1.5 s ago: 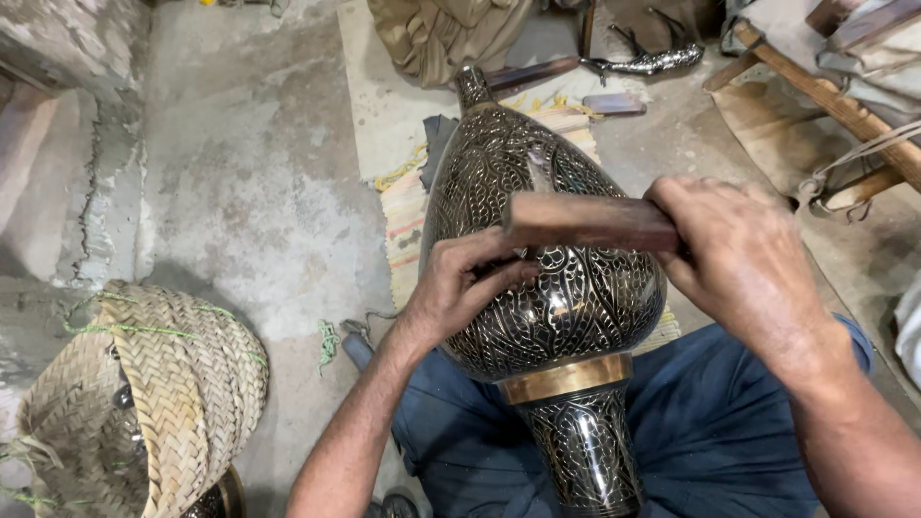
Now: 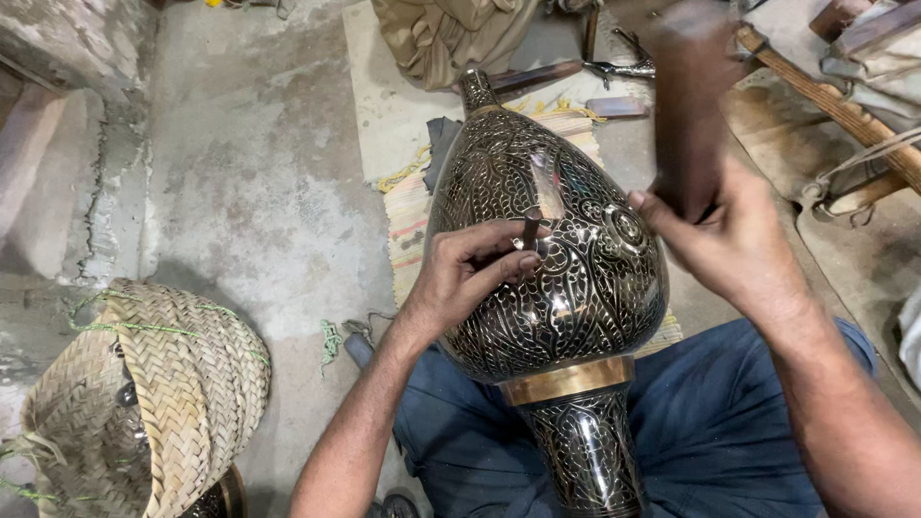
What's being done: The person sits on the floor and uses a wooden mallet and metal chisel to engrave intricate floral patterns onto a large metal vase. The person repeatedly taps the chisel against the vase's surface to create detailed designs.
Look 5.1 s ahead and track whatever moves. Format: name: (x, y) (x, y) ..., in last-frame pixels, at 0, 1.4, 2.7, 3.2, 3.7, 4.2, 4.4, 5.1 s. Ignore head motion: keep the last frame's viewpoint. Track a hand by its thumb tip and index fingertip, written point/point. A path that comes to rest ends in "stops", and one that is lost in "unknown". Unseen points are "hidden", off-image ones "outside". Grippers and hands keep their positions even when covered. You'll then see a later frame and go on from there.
wooden mallet: (688, 137) (614, 220) (643, 144) (629, 157) (632, 151) (633, 148) (639, 148) (651, 153)
left hand: (528, 262)/(535, 233) (528, 269)/(536, 236) (521, 252)/(524, 219) (520, 255)/(518, 224) (522, 255)/(523, 224) stops
right hand: (644, 204)/(666, 188) (657, 243)/(658, 204) (630, 204)/(637, 158) (645, 214)/(666, 199) (639, 208)/(646, 169) (644, 204)/(657, 181) (636, 212)/(646, 163) (644, 187)/(659, 160)

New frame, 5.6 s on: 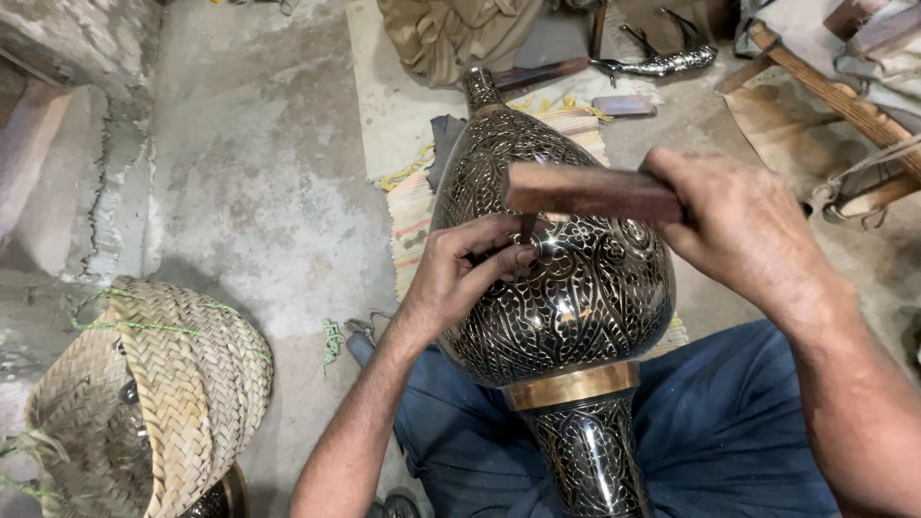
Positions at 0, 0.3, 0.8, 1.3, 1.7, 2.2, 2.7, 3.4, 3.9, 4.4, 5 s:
wooden mallet: (622, 196) (633, 180) (634, 166) (617, 211) (632, 213) (634, 224) (609, 96) (601, 189) (599, 218) (608, 228) (811, 163)
small metal chisel: (525, 232) (525, 232) (523, 230) (522, 236) (501, 240) (512, 284) (511, 286) (516, 279) (518, 284) (534, 272) (554, 258)
left hand: (525, 253)/(528, 220) (524, 257)/(531, 228) (521, 257)/(528, 225) (521, 258)/(530, 224) (507, 254)/(513, 227) (539, 291)/(521, 265) (533, 295)/(519, 272) (538, 297)/(524, 273) (538, 293)/(526, 270) (535, 292)/(525, 267) (554, 286)/(551, 249)
right hand: (650, 213)/(652, 179) (647, 211)/(664, 191) (646, 225)/(662, 205) (660, 238)/(666, 211) (654, 263)/(670, 225) (657, 238)/(657, 197) (625, 187)/(628, 146) (642, 208)/(642, 176) (645, 214)/(636, 176) (663, 222)/(643, 173) (681, 217)/(689, 211)

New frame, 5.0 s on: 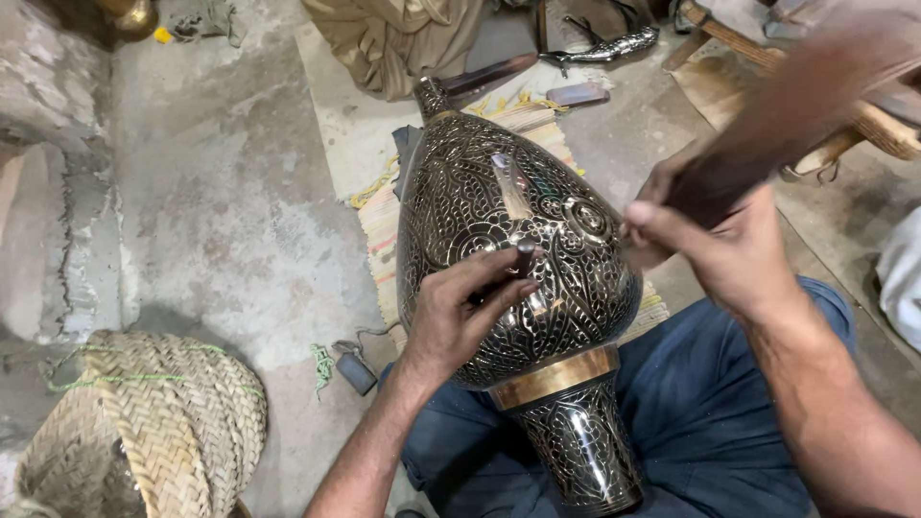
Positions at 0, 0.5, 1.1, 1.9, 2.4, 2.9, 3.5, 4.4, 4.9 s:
wooden mallet: (755, 144) (630, 214) (605, 238) (661, 199) (628, 229) (614, 244) (612, 225) (611, 202) (630, 171)
small metal chisel: (524, 260) (525, 260) (524, 275) (536, 259) (540, 261) (523, 255) (503, 248) (515, 250) (517, 249)
left hand: (527, 289)/(519, 252) (525, 291)/(524, 257) (527, 291)/(531, 256) (527, 291)/(529, 250) (531, 296)/(535, 263) (536, 298)/(540, 261) (515, 276)/(518, 247) stops
right hand: (639, 209)/(647, 201) (640, 232)/(642, 198) (646, 245)/(641, 215) (630, 247)/(649, 231) (641, 261)/(632, 234) (654, 263)/(650, 230) (640, 251)/(648, 222) (634, 209)/(640, 193) (621, 229)/(641, 214)

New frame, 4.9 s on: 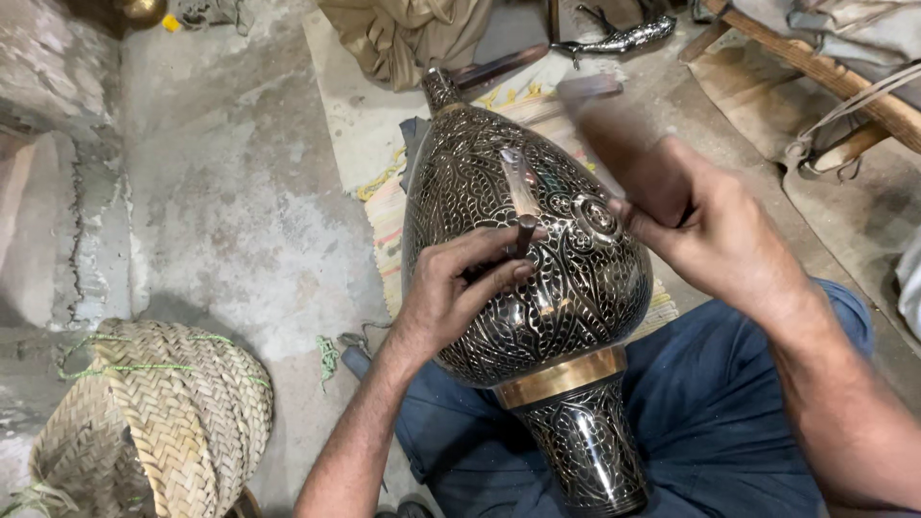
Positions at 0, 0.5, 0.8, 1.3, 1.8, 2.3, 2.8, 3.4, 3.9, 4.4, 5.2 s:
wooden mallet: (640, 161) (592, 206) (640, 159) (605, 187) (619, 172) (594, 186) (603, 152) (525, 63) (528, 100) (535, 142) (553, 145)
small metal chisel: (522, 240) (511, 237) (514, 234) (514, 233) (513, 234) (508, 226) (490, 222) (472, 238) (474, 236) stops
left hand: (521, 272)/(524, 235) (515, 262)/(520, 231) (518, 263)/(520, 227) (516, 261)/(516, 227) (515, 264)/(521, 234) (510, 251)/(512, 219) (502, 242)/(496, 208) (490, 251)/(473, 236) stops
right hand: (630, 220)/(650, 206) (628, 229)/(630, 201) (616, 203)/(632, 174) (626, 197)/(640, 179) (625, 215)/(635, 190) (636, 221)/(637, 189) (616, 178)/(615, 141) (531, 147)/(523, 111) (560, 156)/(557, 115) (575, 155)/(561, 121) (586, 149)/(574, 115)

